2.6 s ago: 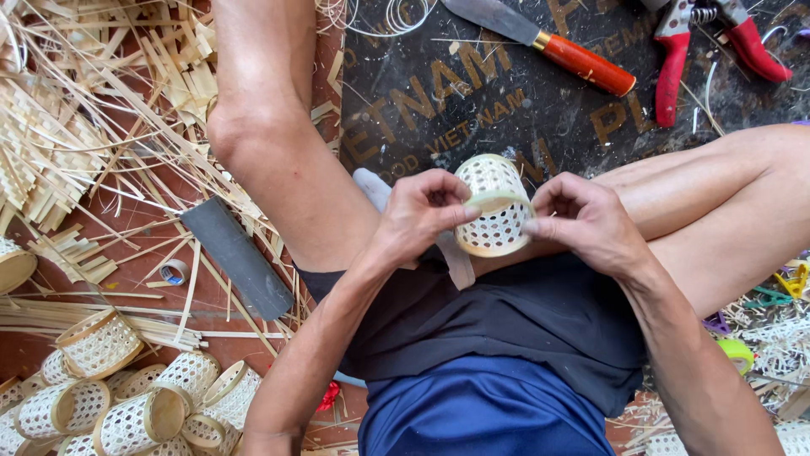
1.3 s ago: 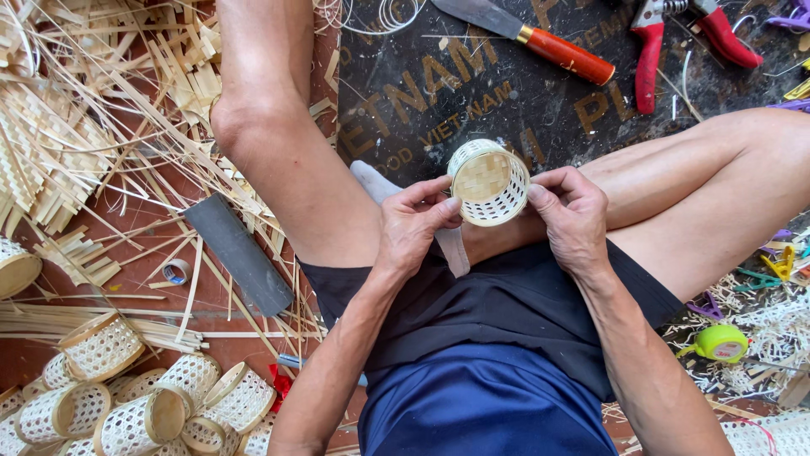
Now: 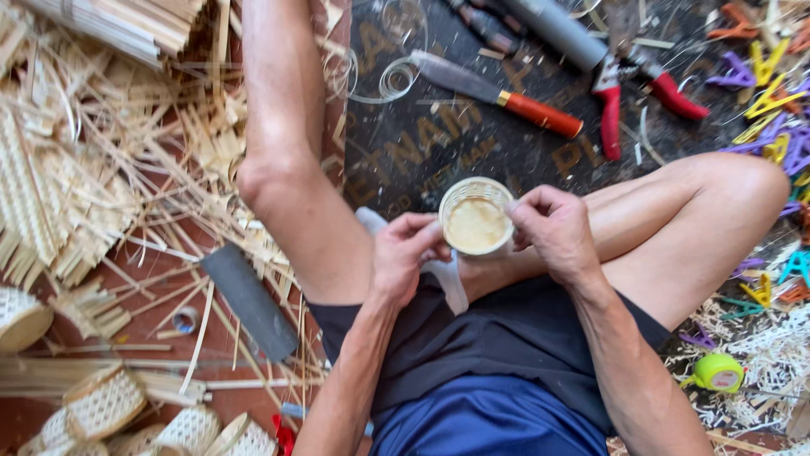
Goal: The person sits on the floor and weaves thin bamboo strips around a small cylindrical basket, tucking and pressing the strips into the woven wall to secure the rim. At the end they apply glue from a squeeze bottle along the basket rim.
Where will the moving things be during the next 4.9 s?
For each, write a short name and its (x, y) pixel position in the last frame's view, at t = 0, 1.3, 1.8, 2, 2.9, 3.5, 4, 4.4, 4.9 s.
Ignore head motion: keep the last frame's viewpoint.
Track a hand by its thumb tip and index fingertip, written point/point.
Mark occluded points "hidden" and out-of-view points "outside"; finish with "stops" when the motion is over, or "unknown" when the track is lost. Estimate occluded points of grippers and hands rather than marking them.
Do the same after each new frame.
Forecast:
small woven bamboo basket with green rim: (477, 217) (507, 251) (522, 288) (518, 290) (515, 294) (505, 282) (472, 259) (473, 265) (452, 261)
glue squeeze bottle with red cap: hidden hidden (647, 228) (643, 229) (684, 250) (695, 259) (670, 270) (674, 274) (685, 268)
left hand: (437, 224)/(442, 220) (505, 310)/(482, 196) (509, 336)/(487, 218) (508, 339)/(483, 221) (509, 337)/(474, 223) (508, 308)/(455, 219) (480, 268)/(405, 208) (489, 274)/(401, 229) (469, 268)/(401, 251)

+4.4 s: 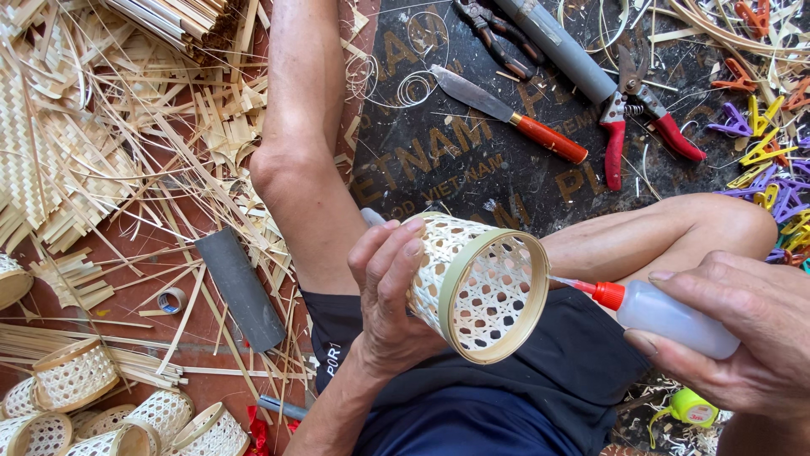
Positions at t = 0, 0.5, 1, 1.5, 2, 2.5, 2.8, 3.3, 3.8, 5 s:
small woven bamboo basket with green rim: (477, 288) (457, 282) (468, 280) (468, 274) (471, 273) (467, 240) (478, 247) (479, 250) (478, 246) (480, 262)
glue squeeze bottle with red cap: (666, 318) (678, 314) (660, 297) (658, 297) (648, 292) (635, 338) (605, 333) (608, 333) (622, 331) (615, 342)
left hand: (489, 297)/(414, 245) (472, 289)/(412, 267) (483, 291)/(428, 266) (474, 278)/(433, 258) (471, 276)/(427, 250) (483, 272)/(404, 205) (489, 273)/(420, 207) (487, 274)/(422, 209) (497, 289)/(421, 204) (490, 285)/(427, 212)
right hand: (637, 333)/(657, 272) (638, 319)/(676, 267) (617, 301)/(657, 252) (616, 299)/(655, 251) (617, 299)/(647, 253) (606, 353)/(627, 289) (579, 345)/(598, 287) (586, 349)/(602, 289) (594, 350)/(613, 287) (597, 355)/(607, 294)

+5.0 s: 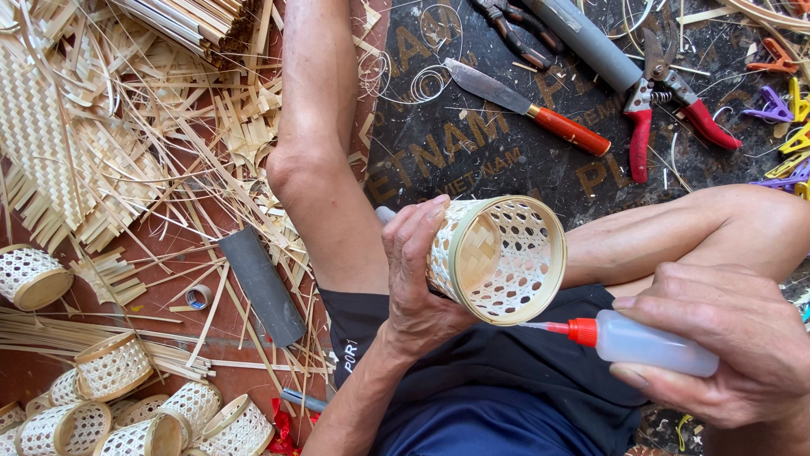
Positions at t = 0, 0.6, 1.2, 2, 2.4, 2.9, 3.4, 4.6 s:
small woven bamboo basket with green rim: (497, 260) (499, 296) (542, 352) (537, 361) (532, 360) (431, 325) (426, 309) (502, 217)
glue squeeze bottle with red cap: (644, 343) (710, 281) (690, 284) (668, 323) (651, 333) (651, 320) (627, 324) (625, 314)
left hand: (508, 283)/(441, 209) (514, 324)/(452, 222) (508, 352)/(534, 358) (502, 362)/(532, 373) (500, 359)/(524, 368) (466, 331)/(401, 270) (485, 346)/(434, 244) (500, 291)/(466, 169)
right hand: (624, 357)/(634, 293) (697, 301)/(716, 259) (676, 314)/(684, 248) (631, 351)/(652, 275) (620, 353)/(640, 283) (619, 329)/(663, 275) (593, 329)/(636, 278) (600, 328)/(606, 271)

